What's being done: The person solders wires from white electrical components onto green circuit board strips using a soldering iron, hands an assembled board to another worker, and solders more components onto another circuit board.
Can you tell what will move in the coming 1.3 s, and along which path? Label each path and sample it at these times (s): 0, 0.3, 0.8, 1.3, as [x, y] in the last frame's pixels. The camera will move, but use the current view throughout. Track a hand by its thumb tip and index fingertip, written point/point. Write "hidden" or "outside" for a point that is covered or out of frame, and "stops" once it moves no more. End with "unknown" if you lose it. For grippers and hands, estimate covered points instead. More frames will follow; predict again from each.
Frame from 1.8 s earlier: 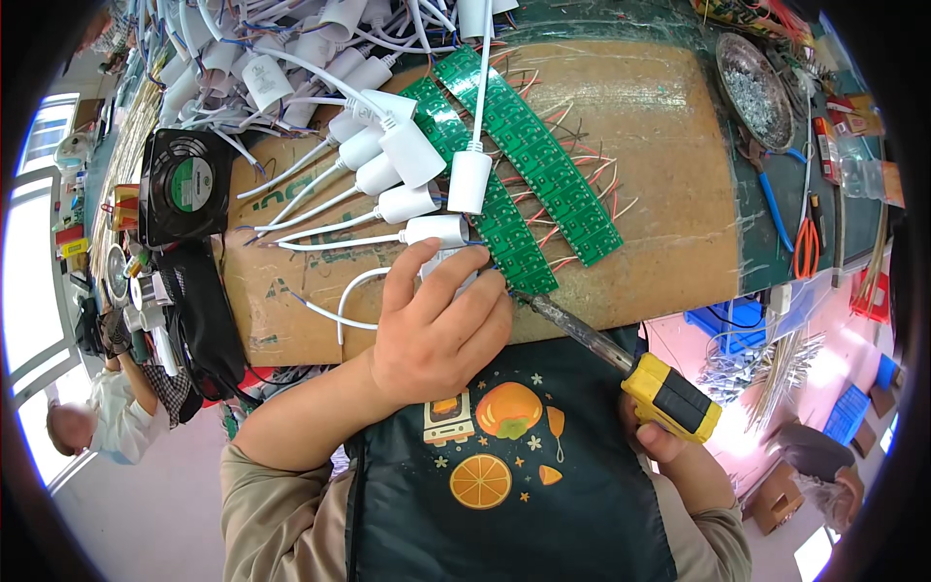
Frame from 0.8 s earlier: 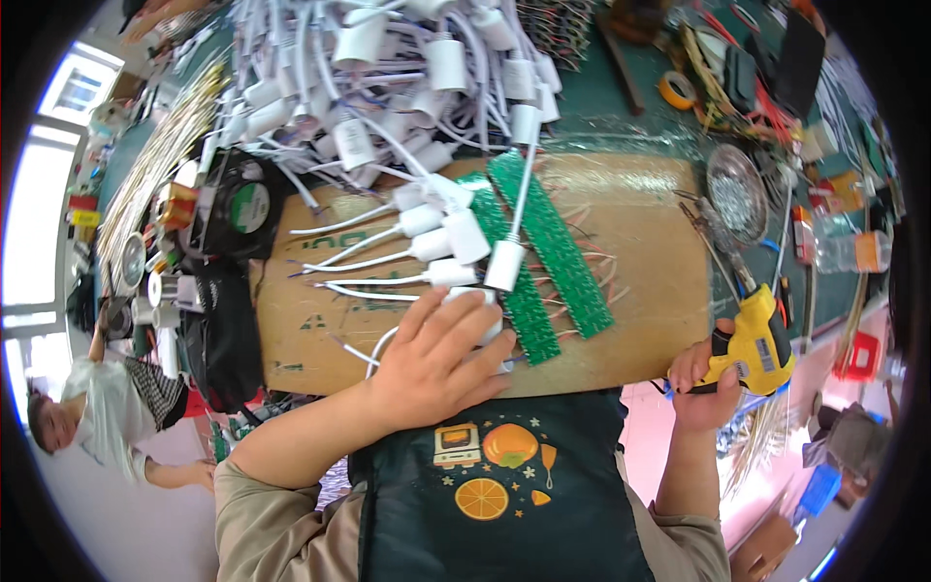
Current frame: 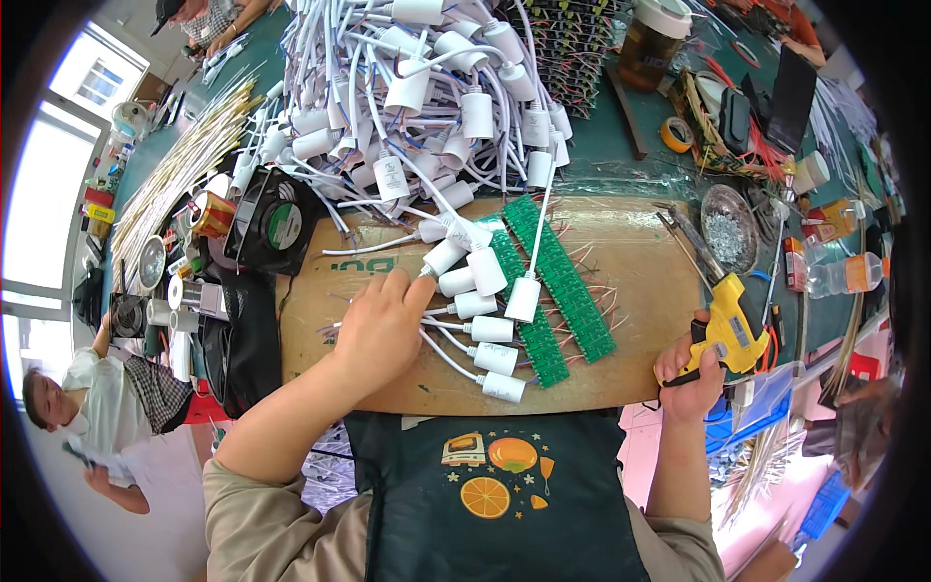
green circuit board with a bunch of white sockets attached: [492, 298] [493, 300] [426, 379] hidden
left hand: [409, 323]/[423, 284] [408, 329]/[422, 302] [274, 356]/[279, 304] unknown
right hand: [712, 348]/[696, 310] [707, 344]/[694, 306] [701, 340]/[690, 303] [705, 329]/[697, 299]

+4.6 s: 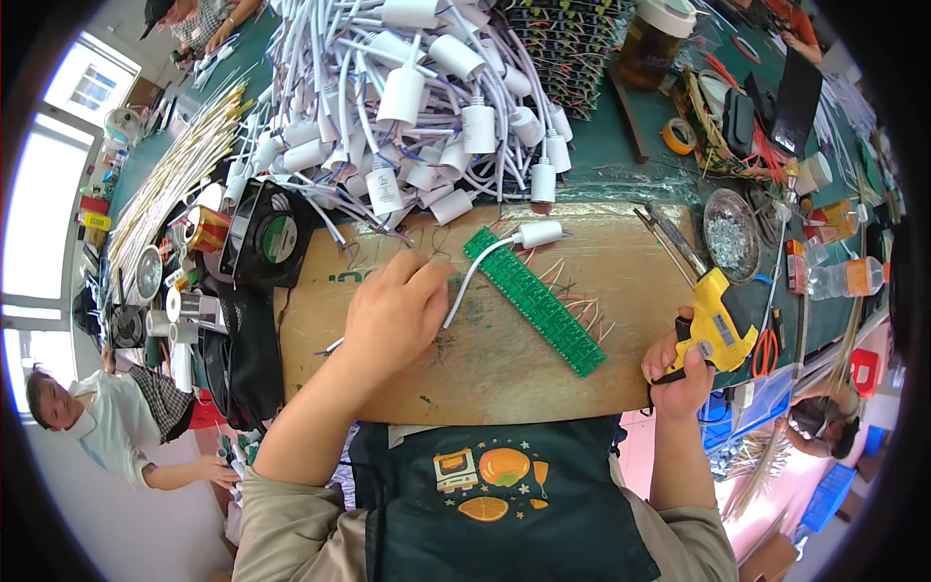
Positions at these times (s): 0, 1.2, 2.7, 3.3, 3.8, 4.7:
yellow soldering gun: [719, 313] [683, 321] [603, 319] [596, 313] [591, 307] [603, 315]
white lamp socket with cable: [407, 291] [456, 348] [442, 259] [442, 258] [444, 257] hidden
white lamp socket with cable: [538, 233] [514, 367] stops
left hand: [440, 292]/[443, 277] [480, 358]/[480, 339] [465, 252]/[461, 243] stops
right hand: [693, 350]/[679, 307] [656, 358]/[652, 317] [576, 385]/[579, 335] [573, 368]/[575, 329] [571, 358]/[571, 335] [578, 371]/[575, 326]

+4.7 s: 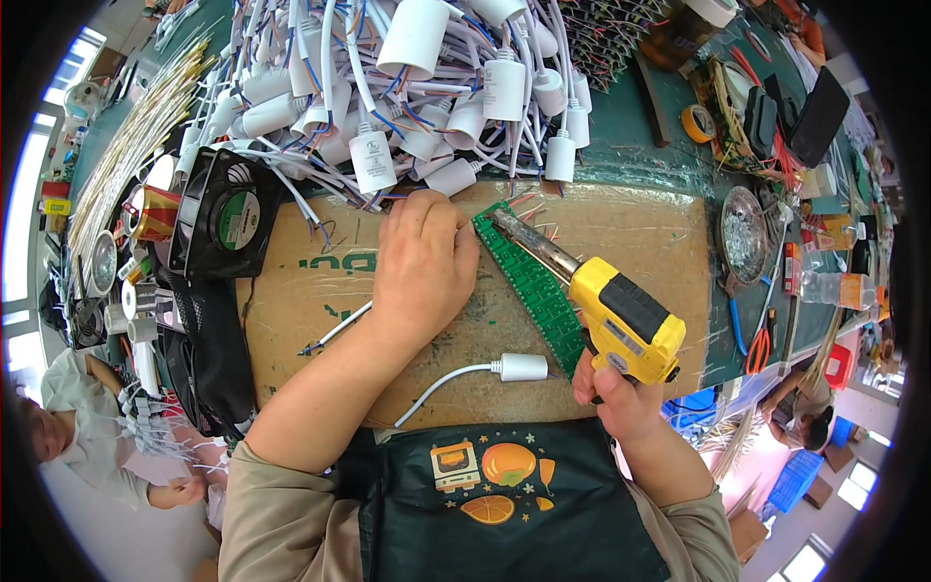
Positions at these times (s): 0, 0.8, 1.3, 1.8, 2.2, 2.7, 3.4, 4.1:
yellow soldering gun: [618, 313] [612, 310] [611, 308] [610, 307] [609, 307] [654, 315] [672, 335] [663, 332]
white lamp socket with cable: [522, 367] [522, 367] [522, 367] [522, 367] [522, 367] [522, 367] [522, 367] [459, 273]
right hand: [590, 374]/[584, 322] [588, 372]/[581, 318] [586, 370]/[581, 324] [587, 367]/[580, 325] [586, 363]/[582, 331] [628, 372]/[610, 313] [644, 390]/[630, 321] [633, 393]/[619, 325]

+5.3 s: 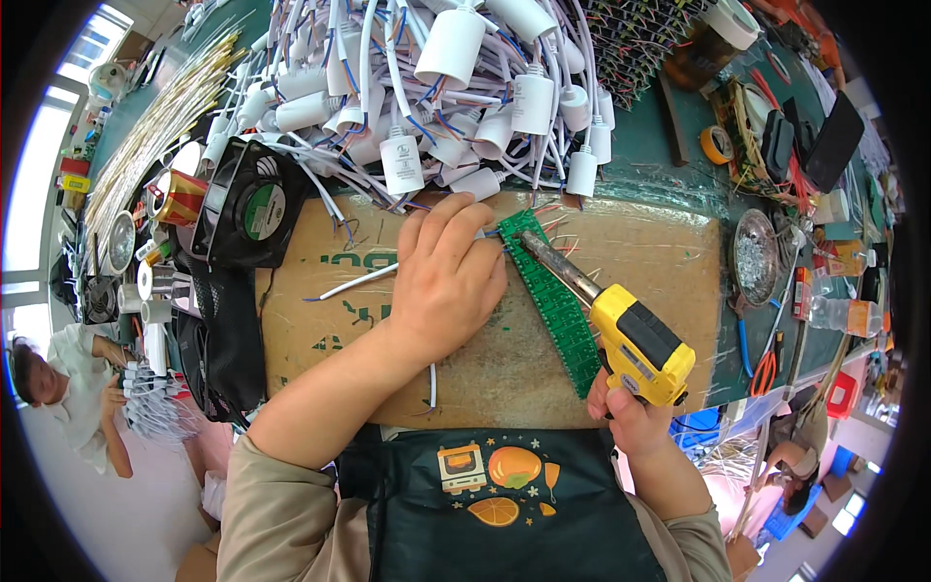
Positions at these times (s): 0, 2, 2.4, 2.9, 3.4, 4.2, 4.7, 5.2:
yellow soldering gun: [634, 336] [640, 338] [641, 339] [637, 338] [635, 340] [671, 354] [658, 356] [626, 343]
right hand: [602, 396]/[602, 362] [606, 399]/[610, 340] [606, 399]/[610, 341] [608, 396]/[606, 345] [608, 395]/[605, 350] [639, 410]/[627, 346] [628, 414]/[619, 347] [595, 402]/[597, 348]

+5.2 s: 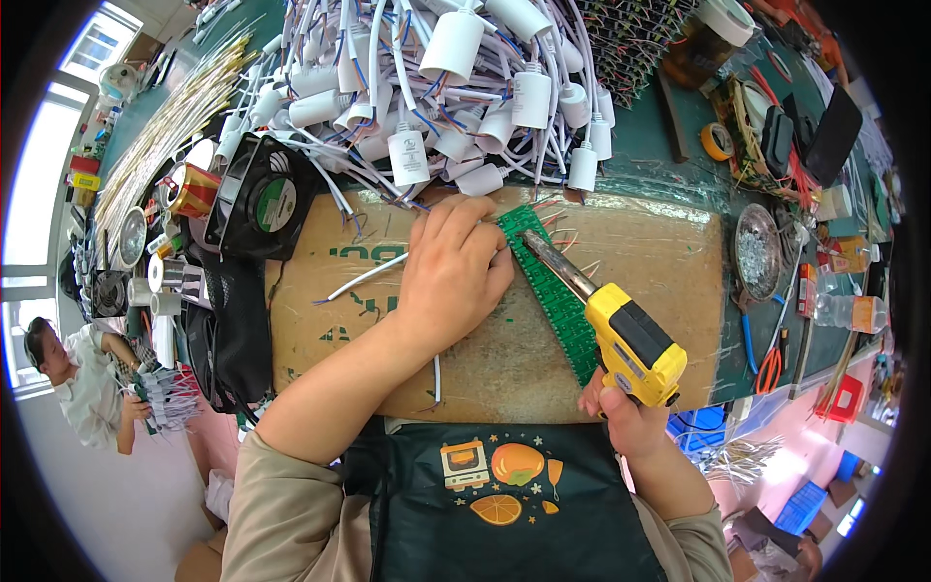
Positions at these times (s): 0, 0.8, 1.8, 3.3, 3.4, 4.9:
yellow soldering gun: [628, 336] [630, 334] [769, 342] [654, 341] [654, 340] [696, 365]
white lamp socket with cable: [471, 243] hidden [477, 257] [436, 278] stops
right hand: [598, 394]/[600, 342] [600, 392]/[601, 348] [737, 378]/[733, 330] [617, 395]/[616, 335] [616, 394]/[615, 339] [657, 414]/[653, 342]

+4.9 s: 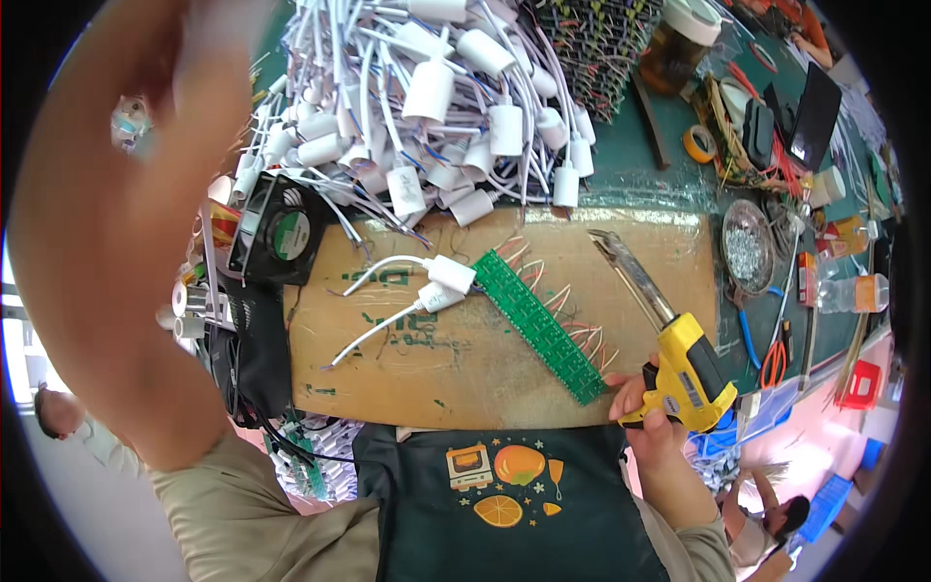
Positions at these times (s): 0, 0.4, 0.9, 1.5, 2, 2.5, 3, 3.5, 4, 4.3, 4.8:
yellow soldering gun: [689, 365] [623, 394] [623, 384] [620, 383] [634, 383] [625, 380] [620, 379] [622, 381] [642, 377] [648, 377] [653, 370]
left hand: [198, 80]/[218, 15] [477, 347]/[488, 327] [492, 325]/[496, 309] [491, 324]/[495, 309] [489, 323]/[494, 309] [488, 315]/[492, 305] [489, 314]/[490, 307] [491, 317]/[492, 309] [492, 316]/[491, 308] [490, 329]/[489, 300] [472, 314]/[503, 288]
right hand: [653, 413]/[649, 346] [593, 447]/[589, 413] [593, 440]/[594, 403] [589, 436]/[594, 392] [602, 440]/[603, 385] [598, 434]/[597, 393] [595, 432]/[592, 395] [594, 436]/[598, 383] [622, 431]/[605, 387] [623, 428]/[609, 387] [629, 416]/[617, 371]

